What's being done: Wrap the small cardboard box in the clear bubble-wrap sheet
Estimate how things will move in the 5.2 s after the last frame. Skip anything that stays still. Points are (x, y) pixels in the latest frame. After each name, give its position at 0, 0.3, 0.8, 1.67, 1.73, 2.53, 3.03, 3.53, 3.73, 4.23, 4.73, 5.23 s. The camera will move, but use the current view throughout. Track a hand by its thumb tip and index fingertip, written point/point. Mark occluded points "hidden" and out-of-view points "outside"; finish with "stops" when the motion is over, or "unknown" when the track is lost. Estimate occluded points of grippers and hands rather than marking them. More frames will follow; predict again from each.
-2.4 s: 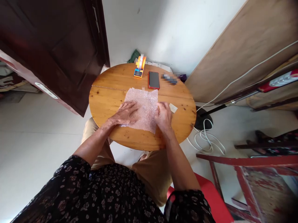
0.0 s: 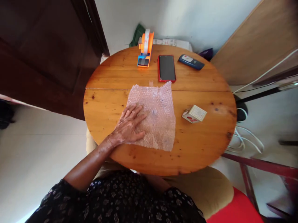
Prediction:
clear pinkish bubble-wrap sheet: (152, 117) (142, 112) (139, 113) (135, 116) (138, 116) (155, 118) (150, 120) (150, 120) (150, 119) (149, 117) (156, 106) (157, 105)
small white cardboard box: (195, 114) (195, 114) (195, 114) (195, 114) (193, 112) (157, 103) (155, 112) (153, 113) (153, 112) (152, 113) hidden hidden
left hand: (143, 131)/(146, 115) (139, 134)/(142, 105) unknown

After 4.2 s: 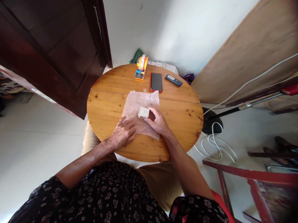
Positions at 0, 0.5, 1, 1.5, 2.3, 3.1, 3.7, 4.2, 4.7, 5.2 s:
clear pinkish bubble-wrap sheet: (141, 116) (147, 108) (148, 108) (146, 107) (144, 110) (146, 108) (142, 108) (141, 108) (138, 108) (137, 108)
left hand: (134, 132)/(136, 133) (137, 107)/(137, 109) (143, 111)/(146, 103) (143, 112)/(145, 111) (146, 113)/(144, 113) (144, 113)/(145, 111) (128, 115)/(125, 113) (126, 117)/(125, 109) (126, 115)/(125, 116) (126, 113)/(126, 113)
right hand: (144, 119)/(145, 108) (153, 114)/(152, 108) (152, 114)/(154, 115) (153, 113)/(154, 114) (155, 113)/(156, 114) (148, 117)/(147, 116) (146, 118)/(143, 113) (143, 119)/(141, 114) (140, 119)/(135, 115) (141, 120)/(138, 109)

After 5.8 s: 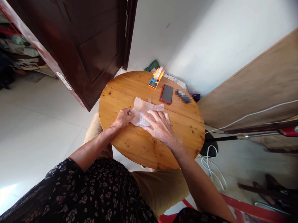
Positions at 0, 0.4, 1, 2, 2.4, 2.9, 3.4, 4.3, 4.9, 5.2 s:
clear pinkish bubble-wrap sheet: (145, 111) (149, 110) (152, 118) (153, 117) (150, 112) stops
left hand: (133, 115)/(134, 115) (142, 116)/(142, 116) (143, 122)/(144, 123) (145, 124)/(146, 125) (147, 124)/(149, 124) (145, 124)/(152, 116) (148, 121)/(144, 121) (148, 124)/(153, 120) (148, 124)/(151, 122) (149, 124)/(150, 123)
right hand: (145, 125)/(143, 116) (143, 124)/(143, 122) (160, 127)/(163, 123) (157, 124)/(160, 119) (152, 117)/(155, 112) (149, 122)/(151, 113) (149, 125)/(153, 112) (148, 112)/(148, 108) (150, 107)/(152, 109) (150, 106)/(154, 108)

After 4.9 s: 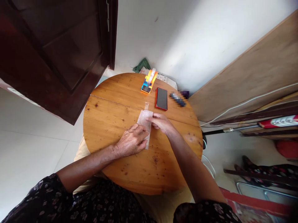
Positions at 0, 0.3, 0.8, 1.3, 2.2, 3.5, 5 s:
clear pinkish bubble-wrap sheet: (145, 125) (145, 125) (146, 128) (144, 121) (144, 124) (136, 138) (141, 129)
left hand: (145, 139)/(148, 136) (146, 139)/(147, 137) (140, 134)/(140, 130) (142, 135)/(145, 131) (140, 132)/(141, 125) (134, 138)/(139, 126) (142, 128)/(142, 118)
right hand: (145, 118)/(147, 118) (145, 117)/(149, 118) (147, 131)/(148, 131) (145, 114)/(148, 114) (148, 121)/(152, 122) (142, 141)/(134, 137) (145, 128)/(149, 114)

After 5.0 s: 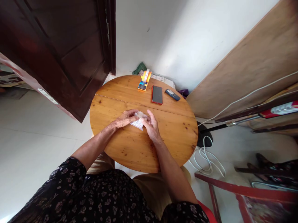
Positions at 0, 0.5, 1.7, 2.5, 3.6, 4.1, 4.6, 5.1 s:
left hand: (140, 118)/(140, 112) (141, 122)/(140, 108) (140, 118)/(141, 111) (139, 121)/(139, 114) (140, 119)/(138, 114) (140, 120)/(138, 113) (137, 122)/(138, 114) (136, 123)/(138, 108)
right hand: (142, 118)/(146, 108) (144, 118)/(144, 111) (144, 114)/(141, 116) (144, 111)/(141, 113) (144, 116)/(140, 116) (145, 118)/(139, 118) (147, 117)/(141, 117) (141, 124)/(141, 109)

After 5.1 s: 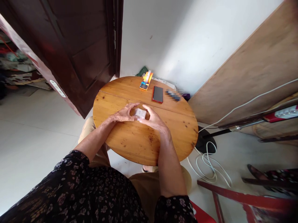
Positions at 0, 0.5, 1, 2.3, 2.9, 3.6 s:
right hand: (141, 119)/(142, 105) (142, 119)/(142, 106) (144, 112)/(142, 110) (142, 119)/(143, 104) (146, 116)/(146, 104) (145, 114)/(144, 107)

